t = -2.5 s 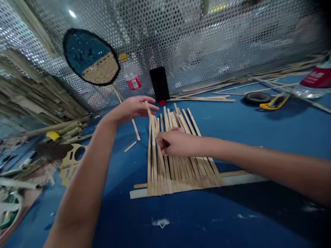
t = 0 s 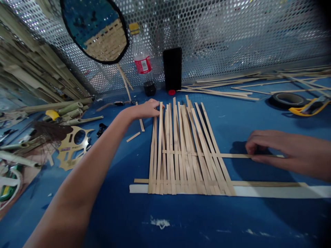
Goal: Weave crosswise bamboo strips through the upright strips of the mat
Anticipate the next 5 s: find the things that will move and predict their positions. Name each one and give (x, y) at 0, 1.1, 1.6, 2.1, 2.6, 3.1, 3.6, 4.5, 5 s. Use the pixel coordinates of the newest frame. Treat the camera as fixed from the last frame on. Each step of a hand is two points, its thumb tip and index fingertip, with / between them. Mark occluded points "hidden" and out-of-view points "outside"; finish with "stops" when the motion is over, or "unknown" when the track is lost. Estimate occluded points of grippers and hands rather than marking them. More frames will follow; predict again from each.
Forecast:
left hand: (163, 115)/(164, 110) (158, 101)/(165, 89) (147, 84)/(153, 69) (169, 114)/(166, 101) (164, 110)/(165, 99) (158, 117)/(158, 104) (164, 120)/(163, 107) (162, 158)/(159, 134) (162, 164)/(162, 135)
right hand: (247, 155)/(252, 159) (247, 156)/(251, 160) (248, 156)/(251, 158) (240, 152)/(247, 157) (241, 152)/(248, 157) (240, 151)/(248, 156) (244, 153)/(256, 160) stops

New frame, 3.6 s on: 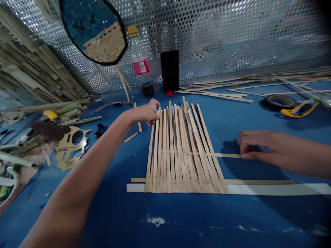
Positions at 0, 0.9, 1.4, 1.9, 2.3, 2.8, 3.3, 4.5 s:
long flat bamboo strip: (216, 155) (218, 154) (215, 154) (216, 155) (206, 153) (220, 154) hidden (215, 157)
left hand: (162, 120)/(161, 108) (159, 158)/(156, 134) (158, 164)/(159, 135) (160, 161)/(160, 137) (158, 160)/(159, 146) (158, 155)/(159, 149) (156, 157)/(157, 144) (155, 155)/(156, 139)
right hand: (237, 153)/(249, 159) (239, 153)/(249, 158) (238, 153)/(248, 158) (241, 150)/(236, 147) (208, 160)/(204, 157) (225, 152)/(229, 158) (160, 153)/(160, 152) (166, 143)/(151, 140)

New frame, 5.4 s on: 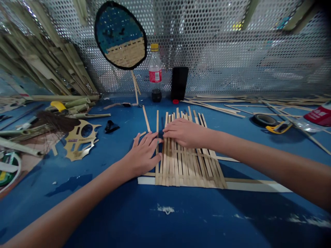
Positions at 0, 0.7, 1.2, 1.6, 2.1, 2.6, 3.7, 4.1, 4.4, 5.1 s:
long flat bamboo strip: (217, 158) (217, 158) (218, 157) (217, 158) (216, 156) (212, 154) (213, 153) (215, 154) (214, 153) (210, 154)
left hand: (163, 152)/(161, 143) (162, 153)/(166, 144) (167, 156)/(166, 139) (169, 157)/(166, 137) (165, 154)/(164, 136) (164, 153)/(162, 136) (167, 123)/(164, 123) (167, 124)/(165, 126) (159, 133)/(159, 130) (157, 147)/(154, 151)
right hand: (173, 138)/(164, 138) (213, 146)/(211, 141) (232, 156)/(235, 161) (240, 161)/(237, 159) (242, 156)/(245, 158) (237, 152)/(242, 156) (243, 156)/(235, 153) (244, 156)/(236, 155) (241, 156)/(234, 156) (221, 154)/(219, 158)

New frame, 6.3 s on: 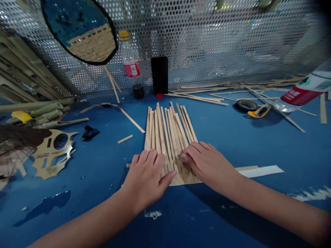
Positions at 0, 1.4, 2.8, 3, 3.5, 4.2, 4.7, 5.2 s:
long flat bamboo strip: (177, 161) (175, 167) (176, 169) (176, 168) (174, 170) (173, 171) (178, 168) (188, 170)
left hand: (174, 170)/(161, 165) (176, 170)/(170, 171) (174, 168)/(171, 171) (175, 171)/(173, 173) (144, 174)/(149, 169) (144, 168)/(151, 175) (134, 163)/(140, 166) (187, 182)/(187, 166)
right hand: (184, 156)/(188, 160) (185, 163)/(184, 167) (182, 164)/(184, 169) (182, 164)/(184, 170) (182, 169)/(187, 171) (179, 168)/(185, 170) (192, 163)/(192, 166) (199, 178)/(200, 173)

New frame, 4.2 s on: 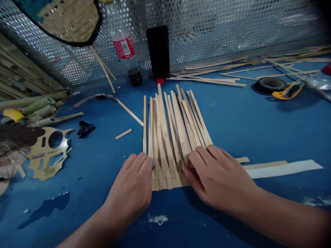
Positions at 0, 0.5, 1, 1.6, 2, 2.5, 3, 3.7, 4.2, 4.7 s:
long flat bamboo strip: (179, 169) (185, 165) (199, 168) (184, 167) stops
left hand: (144, 168)/(153, 175) (131, 164)/(139, 168) (196, 184)/(195, 164) (214, 207)/(229, 179) (220, 216)/(235, 181) (216, 210)/(228, 179) (214, 210)/(227, 180) (214, 212)/(231, 183) (220, 216)/(224, 183) (204, 189)/(223, 178)
right hand: (186, 166)/(192, 168) (201, 161)/(201, 165) (210, 177)/(211, 171) (248, 138)/(239, 149) (274, 78)/(268, 83) (227, 84)/(227, 80) (229, 79)/(228, 79) (210, 84)/(210, 78) (226, 69)/(229, 64) (259, 85)/(247, 86)

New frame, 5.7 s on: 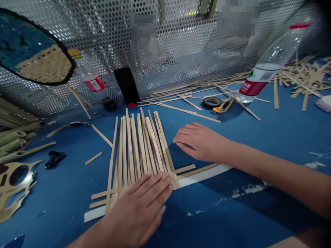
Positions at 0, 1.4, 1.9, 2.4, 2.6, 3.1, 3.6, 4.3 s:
short flat bamboo strip: hidden hidden (163, 93) (176, 51) (135, 141) (142, 166) (138, 158) (142, 168)
left hand: (164, 209)/(177, 187) (169, 238)/(181, 213) outside/(178, 230) (164, 237)/(171, 217) (150, 204)/(152, 185) (99, 183)/(112, 181) (93, 173)/(100, 156) (100, 186)/(114, 173)
right hand: (178, 144)/(176, 146) (179, 103)/(175, 98) (176, 92)/(176, 92) (190, 67)/(188, 72) (157, 142)/(158, 142) (154, 163)/(156, 163) (154, 159)/(150, 156) (163, 128)/(157, 121)

